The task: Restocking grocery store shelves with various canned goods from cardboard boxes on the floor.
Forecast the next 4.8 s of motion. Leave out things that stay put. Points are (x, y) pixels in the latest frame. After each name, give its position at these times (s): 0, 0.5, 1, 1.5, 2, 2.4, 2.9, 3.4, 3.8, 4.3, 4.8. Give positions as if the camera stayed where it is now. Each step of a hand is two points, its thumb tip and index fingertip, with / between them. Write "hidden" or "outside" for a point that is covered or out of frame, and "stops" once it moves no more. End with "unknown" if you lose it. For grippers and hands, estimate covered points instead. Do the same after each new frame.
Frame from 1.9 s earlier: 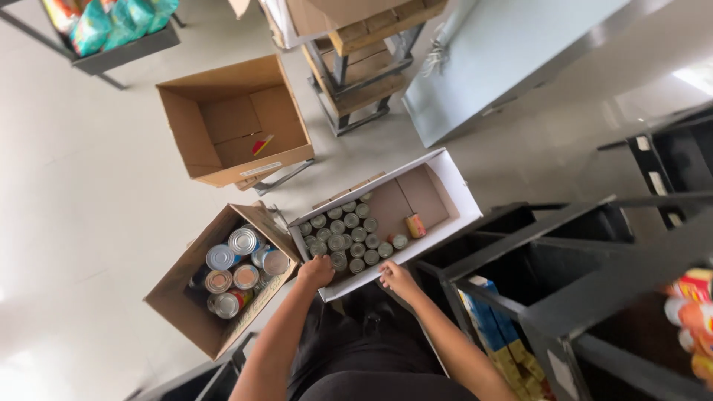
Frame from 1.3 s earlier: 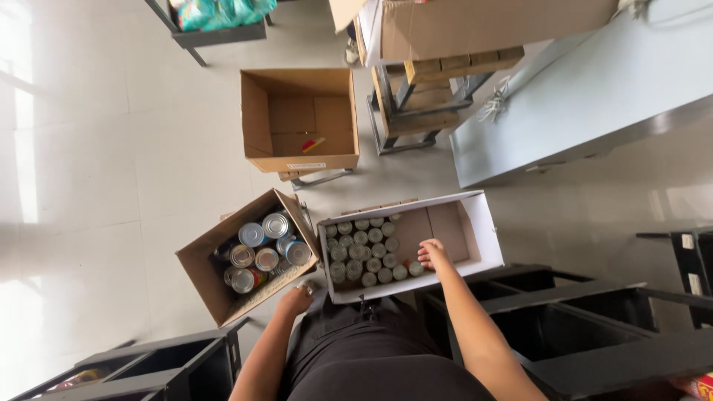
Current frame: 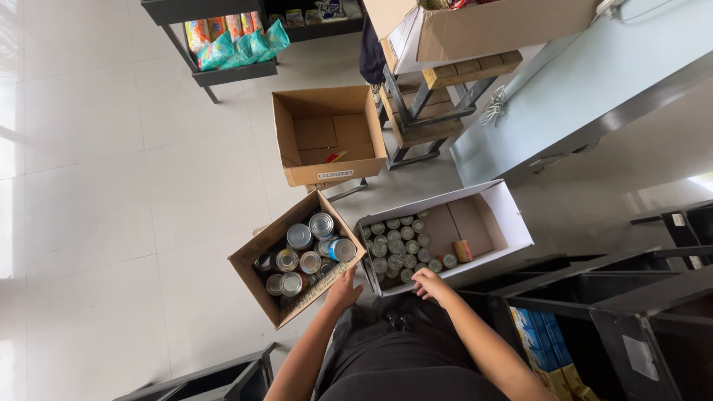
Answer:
orange-yellow can with red logo: (462, 251) (462, 251) (462, 251) (462, 251) (426, 230) (421, 228) (420, 229) (459, 222) (491, 227) (509, 246) (505, 251)
left hand: (364, 286)/(355, 264) (372, 286)/(362, 266) (380, 271)/(373, 258) (389, 268)/(385, 259) (391, 276)/(385, 267) (389, 285)/(379, 275) (418, 251)/(395, 237) (434, 226)/(422, 216) (451, 222)/(445, 212) (458, 235)/(454, 227) (460, 242)/(455, 233)
right hand: (416, 275)/(413, 278) (418, 273)/(420, 274) (448, 237)/(450, 239) (435, 231)/(439, 221) (427, 238)/(428, 222) (422, 243)/(423, 227) (400, 246)/(393, 228) (483, 155)/(478, 161) (505, 184)/(495, 192) (542, 218)/(530, 221) (530, 226)/(518, 229)

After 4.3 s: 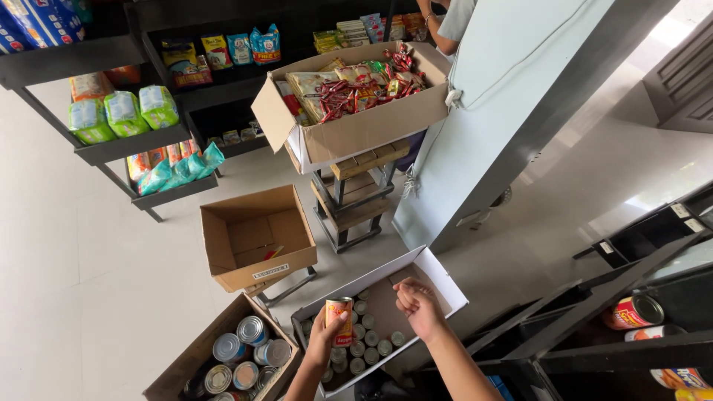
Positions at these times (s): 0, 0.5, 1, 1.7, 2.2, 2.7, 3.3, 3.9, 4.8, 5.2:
orange-yellow can with red logo: (340, 321) (344, 325) (348, 319) (350, 303) (349, 294) (344, 304) (357, 307) (407, 310) outside outside
left hand: (343, 314)/(346, 306) (350, 319)/(350, 310) (354, 315)/(353, 308) (356, 302)/(354, 296) (354, 292)/(352, 288) (352, 307)/(343, 292) (366, 311)/(361, 298) (401, 297)/(413, 306) outside outside
right hand: (406, 285)/(399, 290) (401, 293)/(395, 297) (390, 303)/(385, 308) (383, 283)/(382, 288) (381, 266)/(380, 271) (388, 280)/(403, 298) (404, 300)/(415, 322) (417, 317)/(417, 307) outside outside

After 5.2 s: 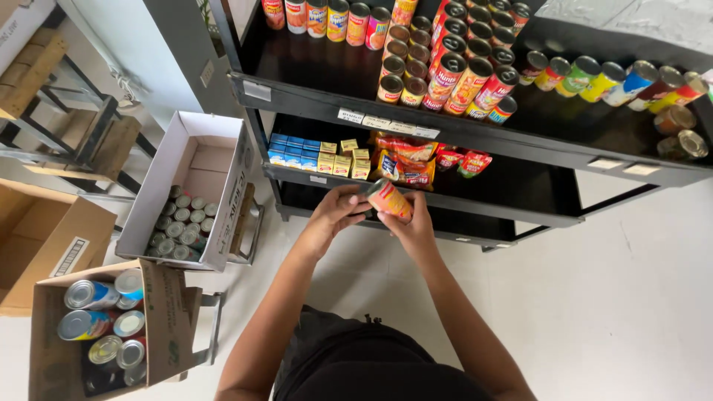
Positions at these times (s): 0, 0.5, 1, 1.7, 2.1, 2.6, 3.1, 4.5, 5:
orange-yellow can with red logo: (390, 200) (327, 221) (180, 266) (150, 217) (173, 214) stops
left hand: (352, 198)/(357, 187) (320, 220)/(316, 215) (199, 271)/(172, 265) (163, 230)/(163, 214) (172, 241)/(154, 222) (195, 218)/(189, 203) (202, 259)/(200, 251) (213, 324)/(212, 315) (196, 249)/(193, 242)
right hand: (377, 217)/(397, 199) (331, 236)/(342, 216) (249, 268)/(247, 268) (206, 241)/(205, 242) (207, 236)/(206, 238) (200, 220)/(202, 224) (246, 251)/(243, 254) (254, 314)/(250, 316) (239, 245)/(237, 248)

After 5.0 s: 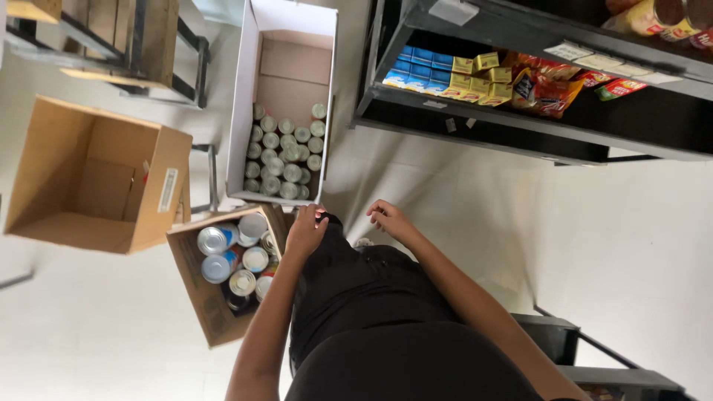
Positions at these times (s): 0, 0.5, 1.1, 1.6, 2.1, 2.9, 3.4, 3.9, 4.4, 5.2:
pink and red sardine can: hidden hidden hidden hidden hidden hidden hidden (279, 130) (283, 124) (340, 207)
left hand: (326, 219)/(321, 211) (314, 184)/(309, 174) (308, 186)/(297, 177) (284, 178)/(271, 171) (281, 135)/(273, 120) (290, 141)/(270, 125) (291, 141)/(275, 120) (286, 142)/(278, 118) (285, 141)/(279, 119) (295, 204)/(302, 209)
right hand: (373, 213)/(369, 215) (359, 183)/(356, 184) (349, 165)/(345, 166) (341, 123)/(336, 116) (327, 138)/(324, 137) (323, 141)/(322, 142) (321, 142)/(319, 141) (320, 144)/(318, 143) (321, 140)/(311, 119) (342, 230)/(324, 208)

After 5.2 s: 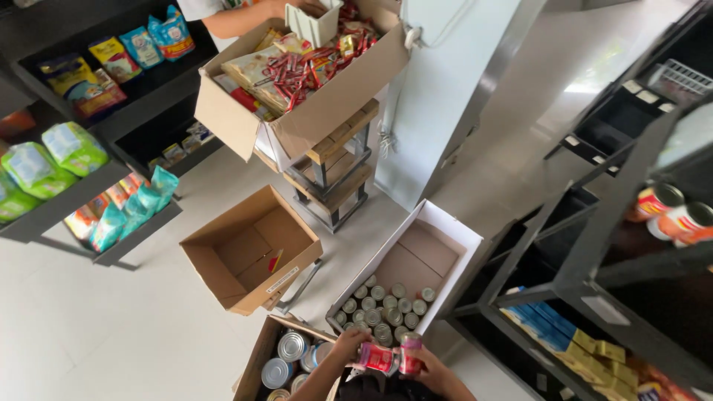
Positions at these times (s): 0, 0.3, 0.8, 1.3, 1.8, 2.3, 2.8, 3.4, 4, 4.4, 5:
pink and red sardine can: (410, 354) (424, 385) outside outside hidden hidden outside outside outside outside outside
pink and red sardine can: (375, 358) (393, 358) (442, 388) outside outside outside outside outside outside outside outside
left hand: (373, 326)/(374, 335) (389, 327)/(394, 337) (451, 370)/(432, 361) outside outside outside outside outside outside outside outside
right hand: (401, 376)/(396, 346) (431, 351)/(403, 351) (481, 391)/(458, 383) outside outside outside outside outside outside outside outside

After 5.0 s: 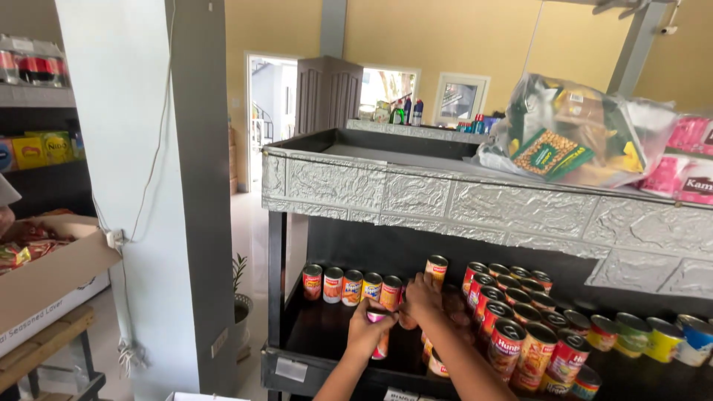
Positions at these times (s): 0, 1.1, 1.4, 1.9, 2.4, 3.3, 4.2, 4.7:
pink and red sardine can: (408, 315) (400, 288) stops
pink and red sardine can: (379, 333) (383, 392) (393, 396) outside (399, 387) (399, 300) stops
left hand: (395, 315)/(384, 307) (355, 377)/(364, 365) (377, 385)/(388, 383) (381, 382)/(392, 385) (415, 387)/(397, 366) (399, 302)/(387, 283) (390, 340)/(388, 317) outside
right hand: (399, 305)/(413, 283) (390, 394)/outside (403, 398)/(396, 400) outside/(405, 392) (410, 364)/(414, 360) (401, 294)/(406, 281) (396, 341)/(397, 329) outside

